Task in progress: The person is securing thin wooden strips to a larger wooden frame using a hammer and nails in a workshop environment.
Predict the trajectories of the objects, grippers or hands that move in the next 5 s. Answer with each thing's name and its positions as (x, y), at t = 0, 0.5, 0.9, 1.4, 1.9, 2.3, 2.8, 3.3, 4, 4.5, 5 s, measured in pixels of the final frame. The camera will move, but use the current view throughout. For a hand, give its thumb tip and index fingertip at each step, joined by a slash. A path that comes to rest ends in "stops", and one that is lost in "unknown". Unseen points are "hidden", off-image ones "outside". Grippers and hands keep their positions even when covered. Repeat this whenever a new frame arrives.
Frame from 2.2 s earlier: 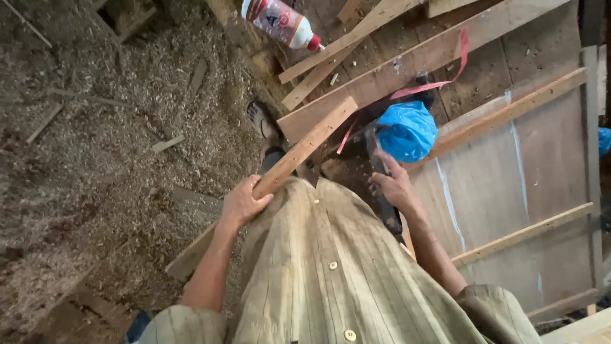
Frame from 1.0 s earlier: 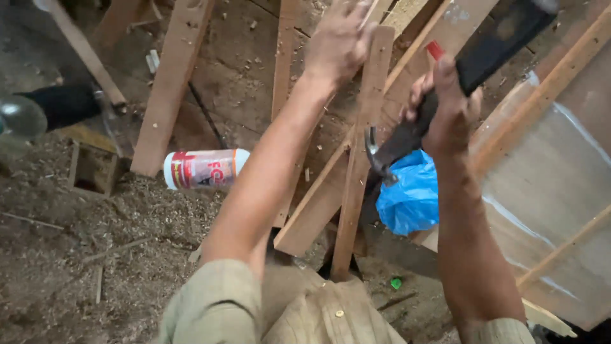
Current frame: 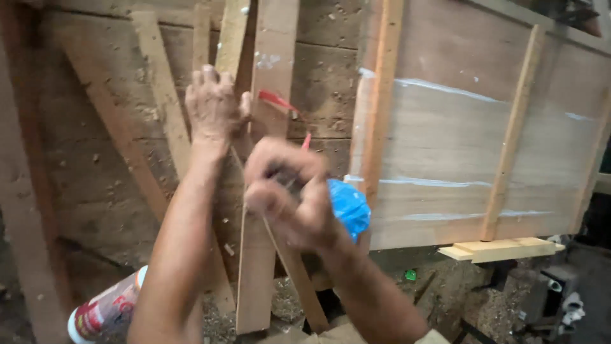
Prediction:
claw hammer with dark handle: (284, 182) (297, 197) (285, 240) (289, 254) (241, 178) (258, 88) (258, 67) (219, 94) (227, 121) (286, 180) (293, 195)
flat reddish-brown wooden strip: (274, 225) (268, 211) (247, 198) (246, 209) (246, 209) (254, 199) (260, 202) (253, 204) (261, 198) (263, 195) (263, 204)
left hand: (249, 97)/(230, 89) (237, 91)/(235, 74) (192, 102)/(195, 89) (240, 215)/(253, 214) (142, 193)/(137, 185) (273, 203)/(243, 185) (274, 203)/(249, 182) (212, 77)/(204, 60) (244, 73)/(217, 40) (243, 69)/(216, 35) (249, 153)/(262, 136)
right hand: (247, 190)/(251, 192) (263, 238)/(253, 252) (298, 307)/(289, 311) (359, 267)/(365, 283) (245, 98)/(271, 127) outside outside (230, 0)/(247, 37) (274, 103)/(272, 115) (310, 223)/(320, 237) (376, 252)/(373, 252)

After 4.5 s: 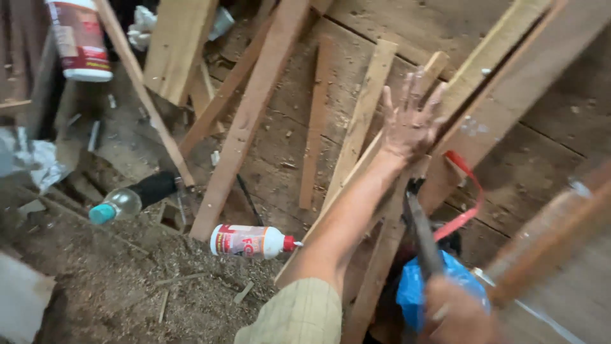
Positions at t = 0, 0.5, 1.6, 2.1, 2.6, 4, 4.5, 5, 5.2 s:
claw hammer with dark handle: (427, 244) (447, 283) outside (458, 332) (478, 308) (440, 204) (434, 227) (386, 279) (422, 281)
flat reddish-brown wooden strip: (390, 234) (390, 244) hidden hidden hidden (391, 216) (386, 238) (386, 211) (386, 207)
left hand: (444, 117)/(444, 81) (405, 196)/(429, 192) unknown
right hand: (428, 299)/(429, 317) outside outside unknown

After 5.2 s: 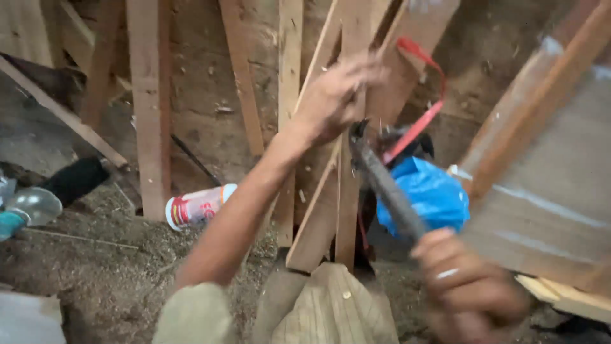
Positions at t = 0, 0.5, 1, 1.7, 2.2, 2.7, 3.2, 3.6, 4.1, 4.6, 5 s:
claw hammer with dark handle: (393, 196) (402, 261) (380, 201) (380, 265) (379, 336) (355, 246) (393, 286) (350, 263) outside (369, 272) (362, 281)
flat reddish-brown wooden strip: (351, 124) (351, 124) (360, 149) (354, 144) (352, 158) (356, 177) (361, 160) (357, 154) (362, 167) stops
left hand: (367, 91)/(388, 72) (285, 133)/(283, 135) (385, 59)/(379, 26) (384, 53)/(372, 17) (325, 215)/(322, 217) (389, 116)/(370, 81) (391, 81)/(398, 47) (384, 85)/(384, 51) (326, 219)/(343, 217) (378, 157)/(382, 124) (387, 131)/(392, 104)
right hand: (452, 338)/(442, 317) (473, 289)/(469, 301) (422, 155)/(425, 182) outside outside (373, 193)/(378, 216) (411, 288)/(401, 301) (336, 331)/(341, 336) outside (420, 241)/(418, 258) (408, 261)/(399, 278)

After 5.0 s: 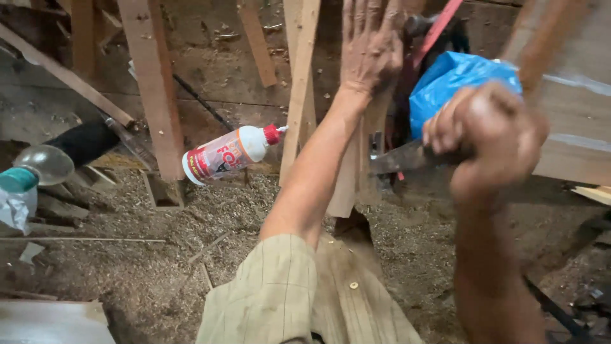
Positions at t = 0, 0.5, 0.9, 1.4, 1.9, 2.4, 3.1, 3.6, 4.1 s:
claw hammer with dark handle: (412, 157) (408, 232) (468, 257) (447, 274) (502, 227) (485, 227) outside outside outside
flat reddish-brown wooden strip: (376, 91) (373, 80) (374, 87) (374, 87) (374, 87) (374, 87) (374, 87) (387, 99) (392, 82)
left hand: (396, 36)/outside (382, 38)/outside (374, 179)/(415, 171) (284, 149)/(292, 124) (365, 181)/(381, 152) (372, 161)/(382, 154) outside (406, 82)/(367, 53) (404, 114)/(376, 78)
right hand: (468, 105)/(460, 136) (422, 323)/(406, 320) outside (540, 341)/(519, 340) outside outside/(599, 256) outside outside outside

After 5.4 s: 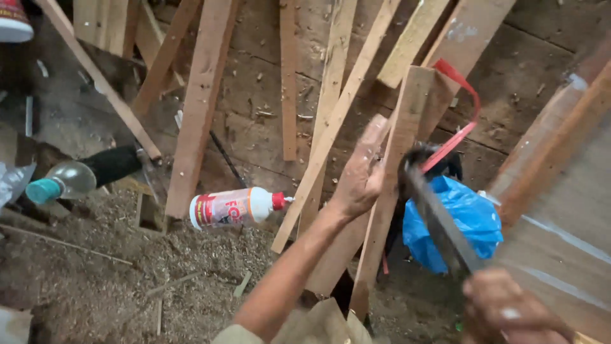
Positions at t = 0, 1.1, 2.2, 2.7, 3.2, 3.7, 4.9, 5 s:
claw hammer with dark handle: (447, 229) (470, 313) (348, 316) outside outside outside (420, 333) (416, 332)
flat reddish-brown wooden strip: (390, 186) (324, 296) stops
thin pale wooden strip with nails: (337, 117) (333, 138) outside outside outside outside outside outside
left hand: (378, 162)/(385, 122) (321, 169)/(314, 158) outside outside outside outside outside outside
right hand: outside/(500, 333) (508, 336)/(485, 325) outside/(362, 338) outside outside outside outside outside

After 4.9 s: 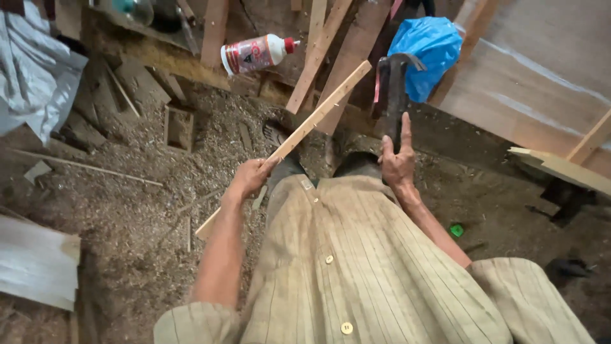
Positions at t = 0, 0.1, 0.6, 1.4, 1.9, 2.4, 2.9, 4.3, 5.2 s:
claw hammer with dark handle: (395, 105) (393, 105) (368, 128) (369, 129) (365, 135) (357, 136) (372, 129) (367, 125) (369, 133)
thin pale wooden strip with nails: (284, 150) (277, 146) (252, 106) (257, 87) (256, 88) (257, 93) (262, 93) (261, 92) (281, 89)
left hand: (278, 161)/(270, 181) (271, 154)/(260, 174) (245, 107)/(226, 120) (240, 86)/(224, 96) (240, 87)/(224, 96) (239, 93)/(224, 103) (240, 94)/(227, 104) (247, 94)/(235, 102) (265, 86)/(249, 99)
right hand: (388, 138)/(406, 115) (386, 138)/(404, 114) (349, 150)/(353, 154) (337, 143)/(337, 147) (360, 145)/(352, 152) (347, 146)/(342, 151) (351, 143)/(343, 152) (341, 140)/(342, 146) (339, 146)/(327, 153)

